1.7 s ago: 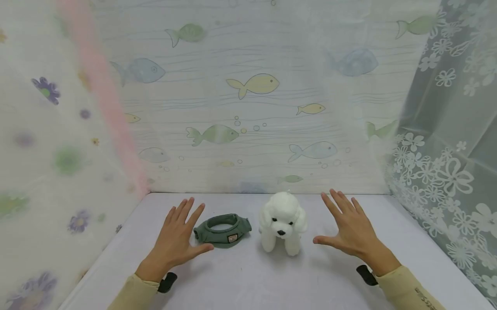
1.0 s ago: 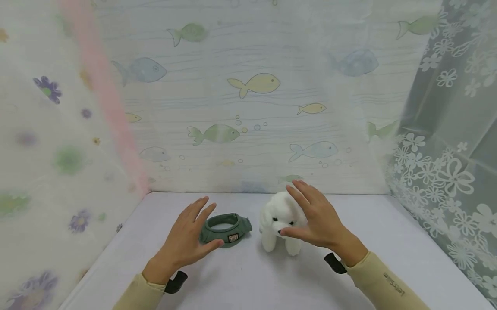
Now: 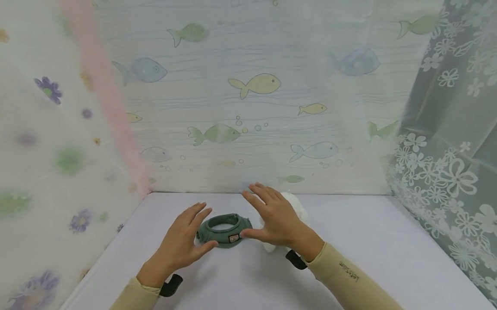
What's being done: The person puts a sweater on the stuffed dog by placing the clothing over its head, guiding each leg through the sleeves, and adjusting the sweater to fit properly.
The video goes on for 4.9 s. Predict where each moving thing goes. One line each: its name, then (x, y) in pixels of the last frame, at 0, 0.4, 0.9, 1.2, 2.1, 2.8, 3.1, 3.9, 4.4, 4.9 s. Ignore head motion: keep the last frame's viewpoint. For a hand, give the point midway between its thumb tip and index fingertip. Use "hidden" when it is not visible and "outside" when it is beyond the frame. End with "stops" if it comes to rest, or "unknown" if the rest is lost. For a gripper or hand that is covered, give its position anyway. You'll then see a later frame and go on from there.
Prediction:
small green sweater: (224, 231) (224, 231) (224, 231) (224, 231) (219, 231) (217, 234) (219, 236) (218, 231) (220, 218) (234, 199)
left hand: (212, 226) (209, 227) (207, 230) (208, 230) (211, 229) (208, 236) (211, 237) (210, 231) (211, 218) (225, 198)
right hand: (240, 213) (226, 219) (220, 226) (220, 227) (224, 232) (221, 235) (222, 234) (222, 229) (224, 214) (238, 195)

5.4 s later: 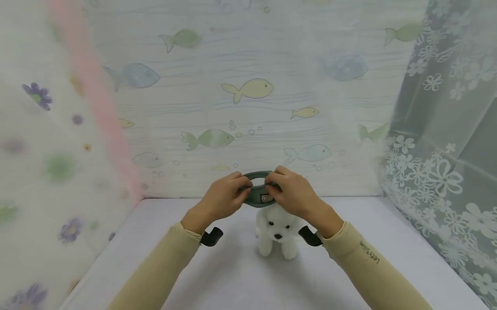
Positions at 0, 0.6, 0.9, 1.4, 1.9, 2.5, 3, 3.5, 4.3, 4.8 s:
small green sweater: (259, 191) (276, 203) (280, 211) (281, 213) (281, 215) (275, 214) (264, 214) (265, 222) (265, 223) (263, 226)
white stuffed dog: (278, 230) (278, 230) (278, 230) (278, 230) (280, 228) (275, 226) (264, 224) (265, 219) stops
left hand: (249, 189) (266, 196) (269, 204) (271, 213) (273, 221) (267, 220) (255, 220) (255, 226) stops
right hand: (263, 187) (283, 196) (286, 205) (287, 210) (286, 218) (278, 216) (269, 215) (272, 223) stops

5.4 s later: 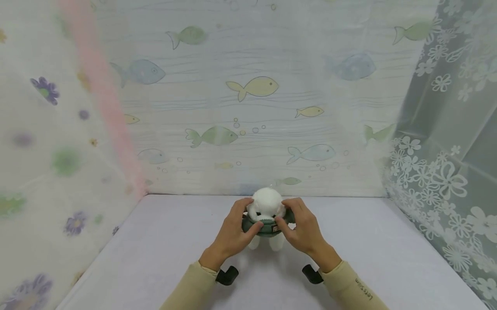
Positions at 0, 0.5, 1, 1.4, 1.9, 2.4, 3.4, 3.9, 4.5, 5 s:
small green sweater: (267, 226) (266, 234) (265, 240) (267, 237) (266, 231) (266, 235) (268, 235) (269, 226) (266, 219) (265, 217)
left hand: (256, 212) (256, 213) (258, 218) (260, 225) (258, 229) (258, 225) (256, 208) (258, 212) (253, 211) (253, 213)
right hand: (276, 212) (272, 213) (271, 218) (272, 221) (271, 230) (271, 226) (274, 208) (280, 205) (273, 214) (274, 217)

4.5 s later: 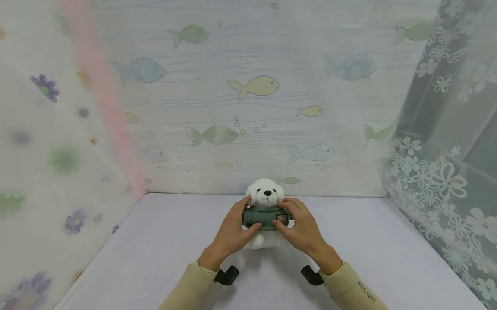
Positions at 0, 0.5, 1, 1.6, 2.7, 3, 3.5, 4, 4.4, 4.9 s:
white stuffed dog: (266, 214) (267, 213) (269, 212) (270, 211) (267, 216) (268, 217) (273, 222) (271, 238) (270, 240) (269, 243)
left hand: (253, 210) (254, 212) (253, 214) (255, 217) (255, 227) (257, 227) (258, 225) (257, 222) (258, 224) (256, 227)
right hand: (273, 214) (274, 217) (265, 226) (260, 233) (261, 226) (263, 225) (263, 222) (264, 224) (261, 222) (264, 229)

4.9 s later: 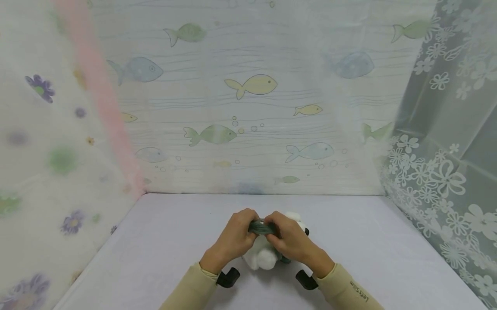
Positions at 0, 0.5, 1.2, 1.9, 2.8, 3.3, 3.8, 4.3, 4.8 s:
small green sweater: (262, 227) (265, 226) (264, 227) (267, 233) (270, 235) (268, 239) (271, 238) (270, 236) (271, 233)
right hand: (264, 229) (266, 226) (264, 229) (265, 225) (272, 223) (266, 227) (268, 224) (268, 221) (264, 228)

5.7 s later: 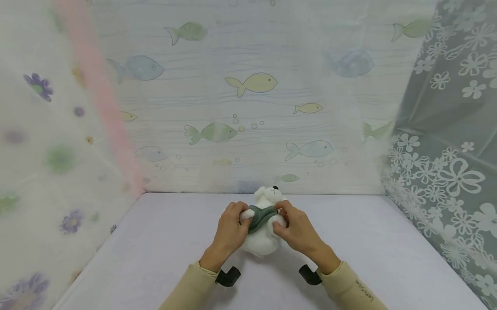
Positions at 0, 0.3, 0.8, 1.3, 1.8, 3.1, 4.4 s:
small green sweater: (262, 217) (263, 217) (267, 221) (269, 238) (271, 232) (275, 244) (275, 243)
white stuffed dog: (264, 222) (266, 221) (269, 225) (273, 238) (278, 241) (283, 253) (285, 260)
left hand: (249, 216) (251, 221) (255, 225) (267, 229) (268, 235) (272, 239) (275, 228)
right hand: (272, 217) (276, 215) (279, 220) (270, 232) (281, 218) (276, 229) (275, 229)

